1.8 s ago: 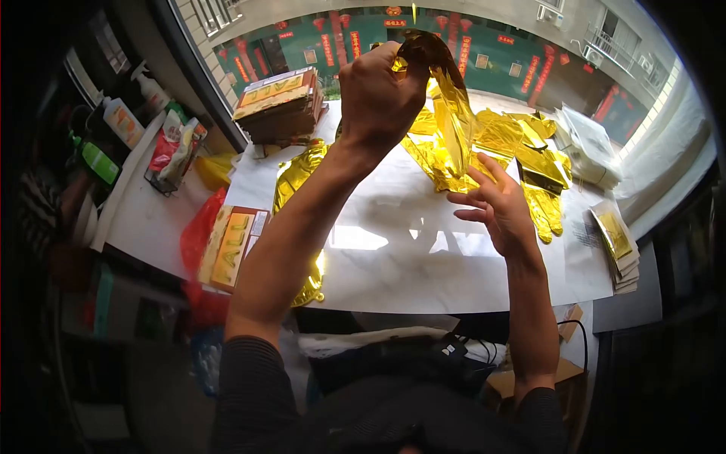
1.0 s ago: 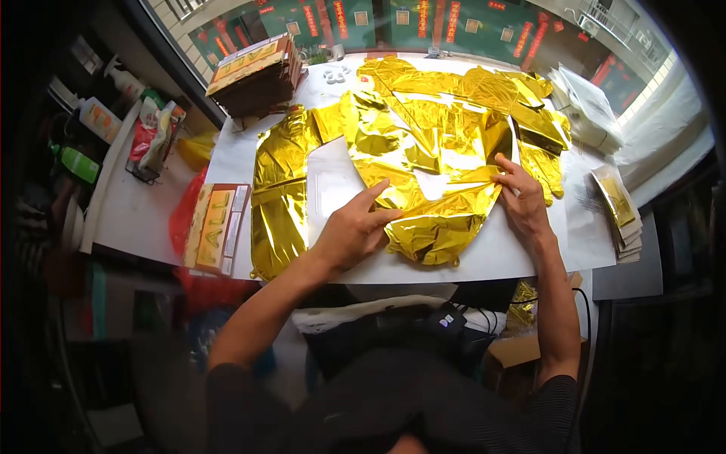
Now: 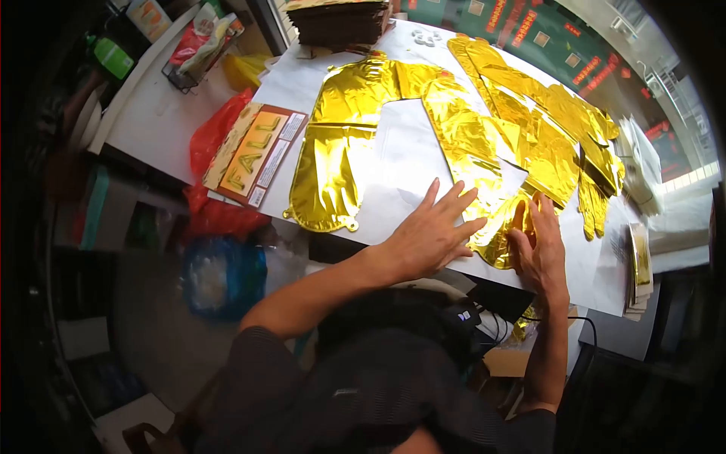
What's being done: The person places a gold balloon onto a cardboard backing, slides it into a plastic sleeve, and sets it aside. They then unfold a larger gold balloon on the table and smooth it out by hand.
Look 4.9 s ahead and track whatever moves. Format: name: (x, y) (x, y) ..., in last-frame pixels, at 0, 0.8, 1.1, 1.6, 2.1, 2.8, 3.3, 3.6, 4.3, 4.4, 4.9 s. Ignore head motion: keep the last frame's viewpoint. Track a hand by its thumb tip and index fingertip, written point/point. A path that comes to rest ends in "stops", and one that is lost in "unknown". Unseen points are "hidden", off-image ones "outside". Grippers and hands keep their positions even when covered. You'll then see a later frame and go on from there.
gold foil letter A balloon: (505, 170) (488, 168) stops
left hand: (468, 249)/(484, 220) (287, 217)/(288, 189) (298, 202)/(300, 181) (304, 196)/(307, 181) (307, 187)/(309, 179) (306, 187)/(305, 179) (307, 188)/(305, 181) (307, 184)/(307, 179) (310, 180)/(312, 166) (310, 179)/(312, 164) (306, 178)/(305, 170)
right hand: (514, 231)/(528, 202) (332, 215)/(325, 211) (333, 209)/(335, 205) (325, 199)/(332, 197) (385, 143)/(400, 144) (396, 49)/(401, 56) (404, 39)/(404, 41) (358, 119)/(361, 115) (340, 191)/(346, 187) (340, 195)/(340, 173) (337, 211)/(335, 205)

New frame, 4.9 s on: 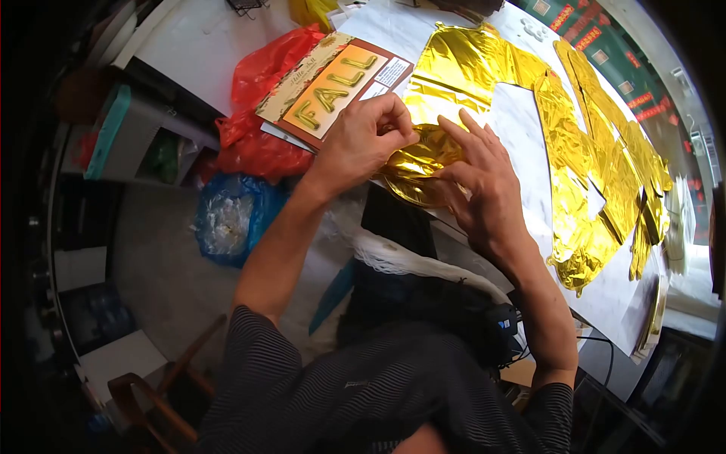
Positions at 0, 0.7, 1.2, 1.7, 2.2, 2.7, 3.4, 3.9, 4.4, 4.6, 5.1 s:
gold foil letter L balloon: (451, 89) (452, 91) (452, 90) (452, 90) (453, 91) (457, 88) (475, 36) outside hidden hidden (668, 198)
left hand: (412, 137)/(411, 128) (416, 154)/(414, 150) (421, 152)/(418, 146) (419, 143)/(414, 136) (421, 137)/(409, 135) (423, 137)/(413, 129) (415, 161)/(406, 149) (482, 63)/(483, 52) outside/(577, 19) (601, 19)/(603, 51) (642, 136)/(636, 132)
right hand: (443, 187)/(444, 180) (445, 168)/(445, 159) (450, 162)/(446, 160) (447, 146)/(446, 155) (445, 157)/(448, 146) (445, 153)/(451, 120) outside unknown

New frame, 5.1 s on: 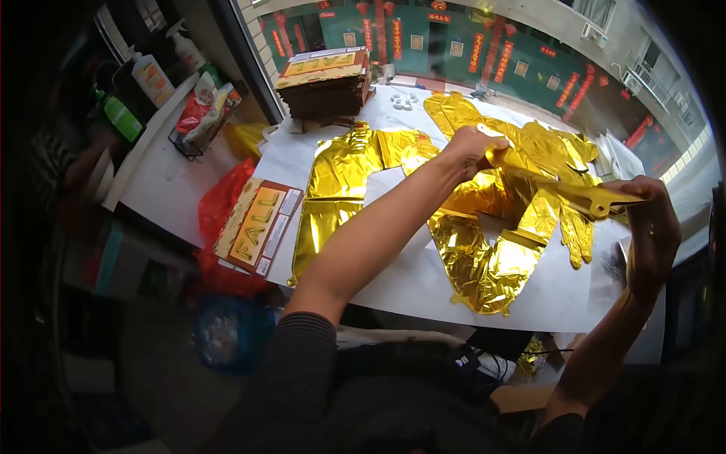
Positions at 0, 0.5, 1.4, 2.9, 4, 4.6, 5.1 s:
gold foil letter L balloon: (539, 182) (511, 192) (490, 222) (491, 211) (487, 222) (505, 254) (505, 254)
gold foil letter F balloon: (576, 221) (576, 221) (576, 221) (576, 221) (576, 221) (578, 207) (579, 206)
left hand: (506, 142)/(501, 141) (495, 122)/(491, 122) (479, 160)/(476, 159) (473, 153)/(469, 143) (471, 154)/(468, 144) (490, 140)/(488, 130) (565, 201)/(563, 195)
right hand: (628, 195)/(622, 184) (543, 276)/(542, 267) (485, 303)/(481, 290) (473, 312)/(479, 295) (565, 256)/(572, 243) (570, 233)/(574, 227) (600, 217)/(600, 216)

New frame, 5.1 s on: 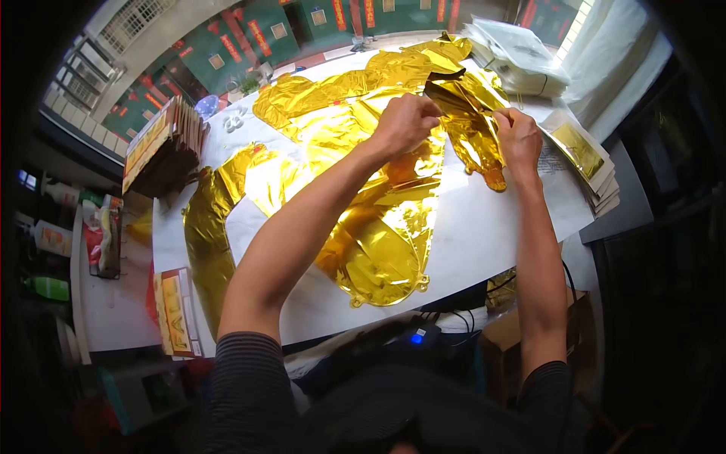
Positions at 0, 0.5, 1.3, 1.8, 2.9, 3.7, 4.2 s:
gold foil letter F balloon: (467, 113) (473, 108) (484, 109) (489, 109) (484, 99) (489, 98) (488, 60)
left hand: (438, 121)/(435, 115) (470, 113)/(469, 116) (477, 116)/(473, 114) (489, 114)/(473, 113) (478, 113)/(468, 94) (495, 116)/(484, 108) (467, 110)/(464, 95)
right hand: (497, 114)/(498, 113) (498, 149)/(502, 122) (500, 126)/(507, 126) (500, 116)/(507, 127) (496, 101)/(497, 94) (500, 99)/(500, 98) (531, 37)/(531, 35)

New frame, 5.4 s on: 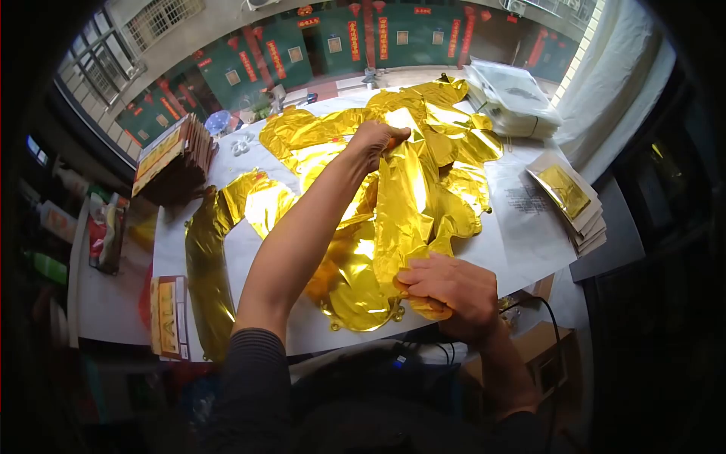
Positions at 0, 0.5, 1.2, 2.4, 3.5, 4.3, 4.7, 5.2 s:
gold foil letter F balloon: (417, 199) (412, 204) (354, 216) (345, 218) (352, 220) (344, 214) stops
left hand: (409, 132)/(404, 134) (411, 104)/(412, 104) (333, 140)/(330, 133) (312, 147)/(310, 140) (320, 221)/(322, 207) (322, 224)/(319, 209) (321, 223)/(318, 207) (245, 237)/(252, 237)
right hand: (412, 292)/(419, 285) (400, 313)/(402, 307) (378, 318)/(360, 309) (356, 347)/(361, 309) (360, 343)/(362, 311) (349, 254)/(342, 234) (347, 262)/(342, 242) (348, 261)/(345, 243)

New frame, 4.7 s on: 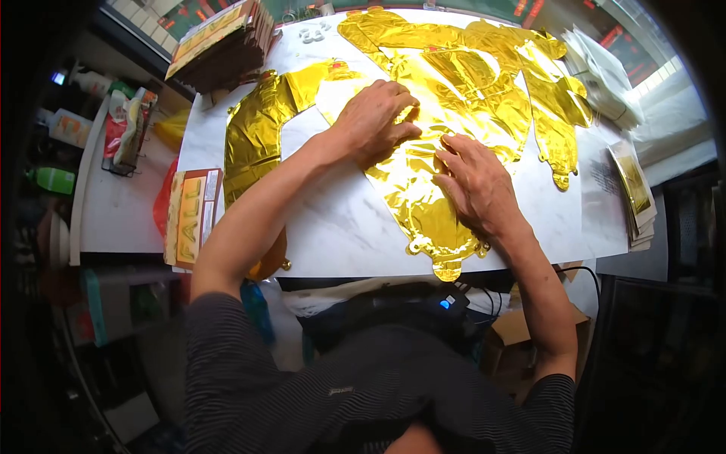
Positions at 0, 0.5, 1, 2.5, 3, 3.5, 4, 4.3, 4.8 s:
gold foil letter A balloon: (388, 170) (388, 170) (386, 127) (426, 141) (428, 142) (430, 149) (433, 156) (436, 156) (438, 161)
gold foil letter F balloon: (454, 123) (451, 121) (458, 119) (463, 117) (462, 119) (464, 123) (459, 139) stops
left hand: (416, 128)/(414, 110) (321, 124)/(325, 127) (366, 120)/(350, 101) (415, 163)/(411, 113) (421, 165)/(412, 112) (422, 164)/(419, 117) unknown
right hand: (443, 178)/(444, 155) (445, 177)/(446, 156) (446, 178)/(447, 157) (444, 177)/(446, 154) (444, 177)/(445, 155) (451, 172)/(446, 149) (428, 242)/(410, 221) (429, 253)/(411, 229) (433, 243)/(418, 222)

